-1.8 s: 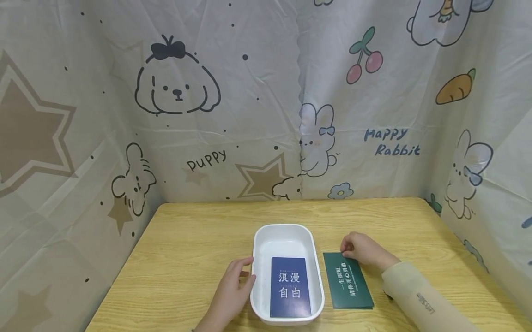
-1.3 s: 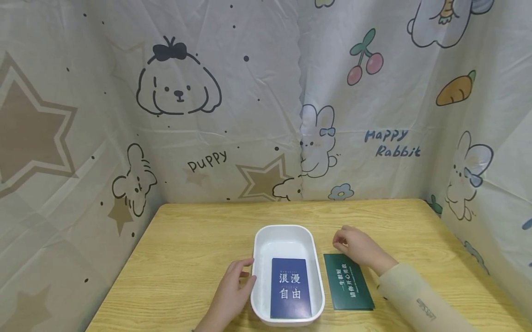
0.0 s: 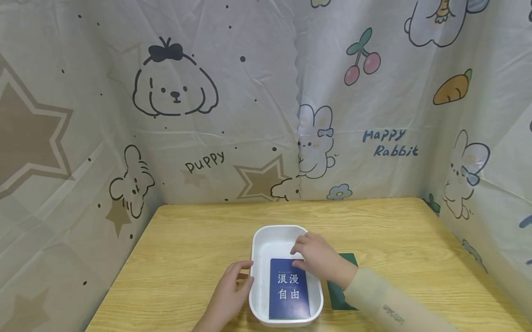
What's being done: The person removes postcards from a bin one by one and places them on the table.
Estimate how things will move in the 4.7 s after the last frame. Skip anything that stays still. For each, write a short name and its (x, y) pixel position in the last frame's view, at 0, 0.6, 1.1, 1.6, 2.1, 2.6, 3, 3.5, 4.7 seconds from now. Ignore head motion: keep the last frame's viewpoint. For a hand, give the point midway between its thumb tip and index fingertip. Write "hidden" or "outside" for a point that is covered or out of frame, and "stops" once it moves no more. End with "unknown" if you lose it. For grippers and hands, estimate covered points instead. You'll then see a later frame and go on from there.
blue postcard with large white characters: (289, 288) (289, 288) (289, 288) (289, 288) (289, 287) (289, 284) (289, 282) (288, 276) (333, 259)
right hand: (286, 256) (283, 259) (286, 264) (287, 265) (285, 263) (285, 256) (285, 251) (286, 245) (327, 226)

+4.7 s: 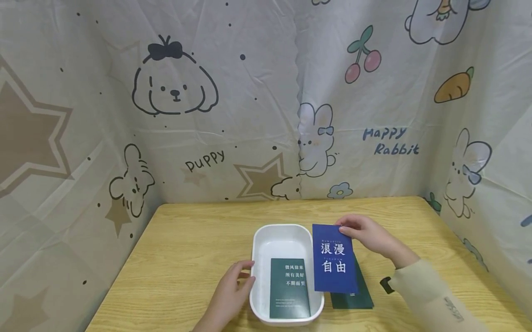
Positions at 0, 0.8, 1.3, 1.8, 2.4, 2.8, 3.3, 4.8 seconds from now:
blue postcard with large white characters: (334, 258) (345, 272) (345, 276) stops
right hand: (328, 225) (336, 240) (334, 244) (334, 245) stops

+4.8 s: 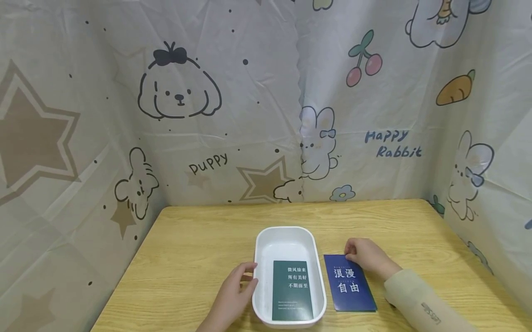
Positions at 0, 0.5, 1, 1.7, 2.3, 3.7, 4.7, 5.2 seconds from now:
right hand: (337, 251) (329, 241) (303, 246) (285, 265) (287, 268) (286, 267) (288, 269) (286, 262)

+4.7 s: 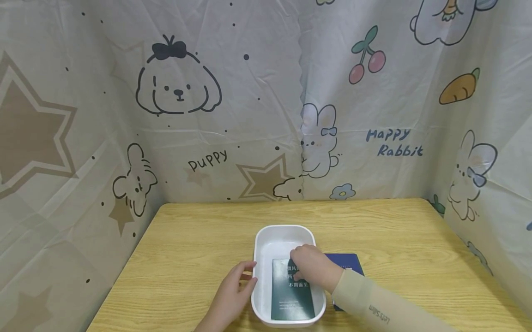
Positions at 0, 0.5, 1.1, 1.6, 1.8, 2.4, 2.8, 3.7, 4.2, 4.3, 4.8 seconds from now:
green postcard with three lines of white characters: (293, 289) (293, 287) (292, 277) (315, 257) (327, 258) (348, 272) (347, 277) stops
right hand: (287, 268) (285, 260) (289, 244) (314, 226) (324, 226) (339, 239) (335, 244) (335, 251) stops

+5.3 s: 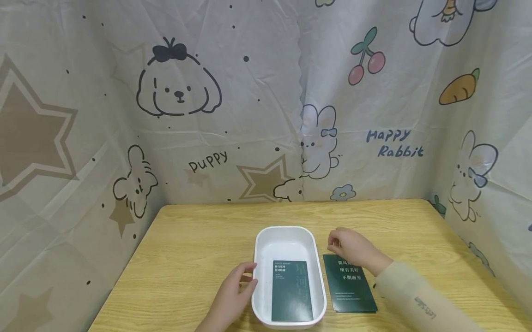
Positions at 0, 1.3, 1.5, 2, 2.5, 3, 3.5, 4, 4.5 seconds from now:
green postcard with small corner text: (292, 290) (292, 290) (292, 290) (291, 289) (292, 288) (291, 287) (291, 281) (295, 267) (323, 258)
right hand: (321, 244) (286, 264) (288, 265) (290, 265) (289, 263) (288, 259) (288, 249) (295, 234) (318, 226)

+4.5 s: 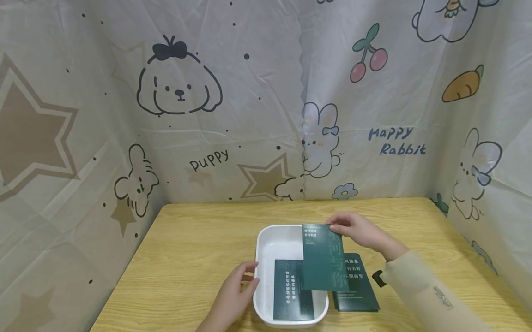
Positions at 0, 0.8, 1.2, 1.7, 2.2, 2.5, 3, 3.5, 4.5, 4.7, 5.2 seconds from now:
green postcard with small corner text: (324, 257) (349, 272) (351, 277) (350, 279) stops
right hand: (319, 225) (341, 238) (338, 245) (339, 247) (338, 248) (338, 249) (338, 250) (338, 249) (309, 240) (297, 244) (283, 261)

